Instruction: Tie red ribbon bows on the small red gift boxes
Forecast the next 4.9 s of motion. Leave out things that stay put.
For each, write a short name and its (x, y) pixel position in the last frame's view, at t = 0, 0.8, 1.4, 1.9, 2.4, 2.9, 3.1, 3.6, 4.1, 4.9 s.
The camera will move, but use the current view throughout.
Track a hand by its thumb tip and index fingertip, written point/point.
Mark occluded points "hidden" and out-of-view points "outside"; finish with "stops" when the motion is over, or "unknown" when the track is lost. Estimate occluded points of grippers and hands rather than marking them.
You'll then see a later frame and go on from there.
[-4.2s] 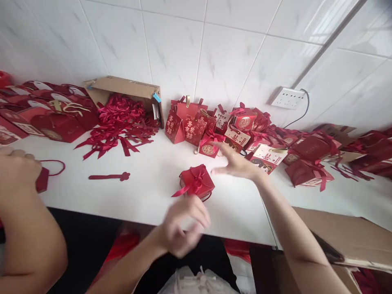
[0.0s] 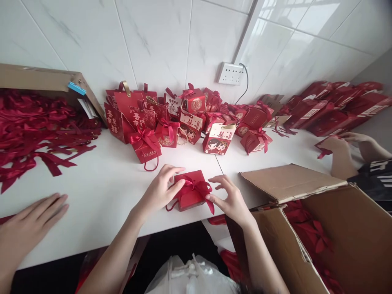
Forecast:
left hand: (181, 180)/(183, 175) (181, 184)/(172, 195) (183, 186)/(185, 186) (190, 186)/(189, 189) (188, 185)/(187, 183) (178, 184)/(173, 195) (176, 186)/(170, 199) (175, 186)/(170, 199) (180, 185)/(174, 198) (189, 186)/(194, 191)
right hand: (208, 194)/(210, 185) (188, 210)/(185, 204) (196, 214)/(187, 212) (207, 217)/(202, 214) (199, 177)/(207, 188) (201, 176)/(207, 190) (202, 177)/(208, 191) (204, 181)/(210, 196) (203, 191)/(199, 185) (194, 201)/(190, 205)

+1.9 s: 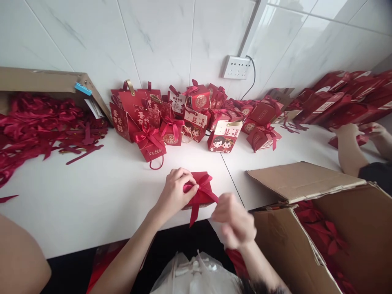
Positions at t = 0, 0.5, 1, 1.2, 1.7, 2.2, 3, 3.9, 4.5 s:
left hand: (195, 184)/(195, 187) (193, 183)/(192, 181) (183, 182)/(178, 193) (181, 183)/(175, 197) (181, 184)/(176, 197) (185, 183)/(180, 196) (194, 183)/(199, 189) (198, 187)/(201, 186) (198, 185)/(200, 189)
right hand: (214, 216)/(208, 212) (205, 174)/(212, 186) (206, 174)/(213, 187) (208, 175)/(213, 189) (209, 179)/(215, 193) (209, 189)/(205, 183) (199, 198)/(196, 203) (218, 196)/(221, 212) (212, 206)/(220, 220)

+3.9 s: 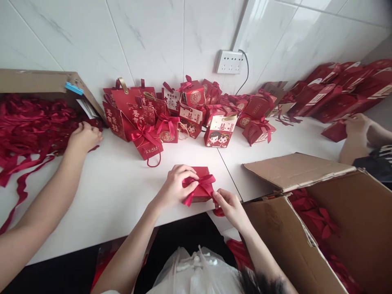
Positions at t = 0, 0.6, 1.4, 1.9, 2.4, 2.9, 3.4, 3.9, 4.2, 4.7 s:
small red gift box with ribbon bow: (198, 185) (199, 184) (196, 184) (196, 183) (195, 183) (194, 187) (189, 196) (181, 191) (184, 189) (186, 189)
left hand: (196, 181)/(199, 181) (196, 180)/(198, 183) (187, 173)/(182, 182) (184, 178)/(180, 189) (186, 177)/(183, 189) (149, 164)/(145, 176) (157, 135)/(158, 148) (109, 130)/(129, 144) (191, 189)/(183, 160) (192, 207)/(179, 172)
right hand: (216, 189)/(219, 204) (211, 199)/(219, 212) (206, 172)/(216, 184) (208, 169)/(216, 183) (209, 194)/(217, 209) (244, 176)/(249, 190) (248, 131)/(229, 141) (274, 141)/(265, 172) (195, 183)/(198, 176) (187, 194)/(188, 171)

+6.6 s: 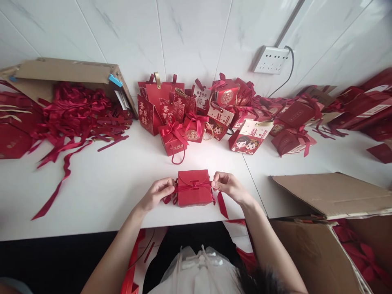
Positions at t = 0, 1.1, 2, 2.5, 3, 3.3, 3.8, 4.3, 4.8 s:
small red gift box with ribbon bow: (195, 188) (190, 191) (189, 194) (190, 199) (190, 198) (190, 196) (189, 194) (190, 191) (194, 189)
left hand: (175, 187)/(167, 194) (181, 191)/(178, 198) (175, 194)/(184, 192) (188, 186)/(190, 187) (195, 179)/(194, 180) (197, 178)/(194, 177) (186, 181)/(189, 182) (188, 184)/(188, 189) (192, 183)/(192, 188)
right hand: (210, 183)/(215, 187) (196, 182)/(187, 184) (194, 182)/(192, 180) (195, 185)/(189, 179) (196, 184)/(192, 171) (196, 184)/(193, 170) (192, 184)/(194, 174) (195, 186)/(196, 179) (199, 181)/(196, 178)

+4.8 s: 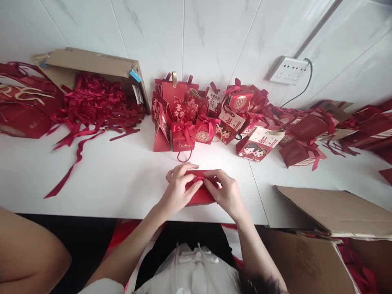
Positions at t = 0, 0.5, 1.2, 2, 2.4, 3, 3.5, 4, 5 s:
left hand: (199, 182)/(198, 188) (196, 175)/(198, 191) (193, 176)/(196, 182) (186, 185)/(186, 191) (190, 184)/(187, 195) (191, 183)/(185, 194) (190, 185)/(186, 193) (191, 188)/(199, 188) (190, 184)/(181, 195)
right hand: (207, 181)/(203, 178) (208, 185)/(207, 183) (214, 186)/(207, 185) (221, 189)/(212, 190) (210, 187)/(219, 201) (208, 192)/(209, 194) (217, 179)/(217, 180) (194, 172)/(193, 176) (205, 188)/(215, 202)

